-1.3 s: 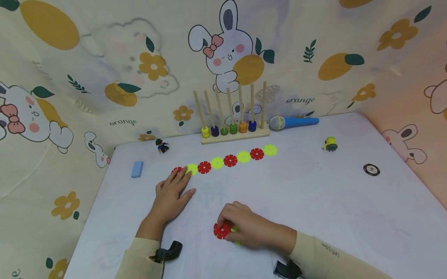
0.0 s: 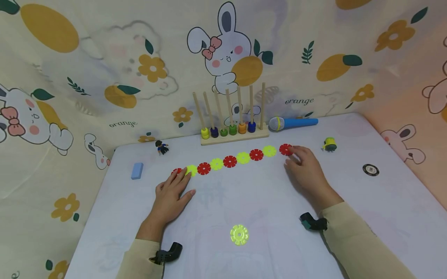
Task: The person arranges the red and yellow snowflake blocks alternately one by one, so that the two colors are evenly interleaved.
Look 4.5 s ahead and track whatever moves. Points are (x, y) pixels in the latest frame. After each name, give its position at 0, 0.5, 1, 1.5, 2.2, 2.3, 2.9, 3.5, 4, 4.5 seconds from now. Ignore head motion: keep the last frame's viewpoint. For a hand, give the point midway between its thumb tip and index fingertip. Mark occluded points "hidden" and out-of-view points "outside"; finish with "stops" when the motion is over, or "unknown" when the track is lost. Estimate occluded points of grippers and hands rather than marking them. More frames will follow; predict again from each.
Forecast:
yellow snowflake block: (239, 235) (239, 235) (239, 235) (239, 235) (239, 235) (239, 235) (239, 235) (242, 223) (263, 185) (307, 148)
right hand: (291, 154) (281, 158) (283, 160) (283, 161) (274, 164) (269, 170) (243, 224) (249, 217) (271, 182) (310, 155)

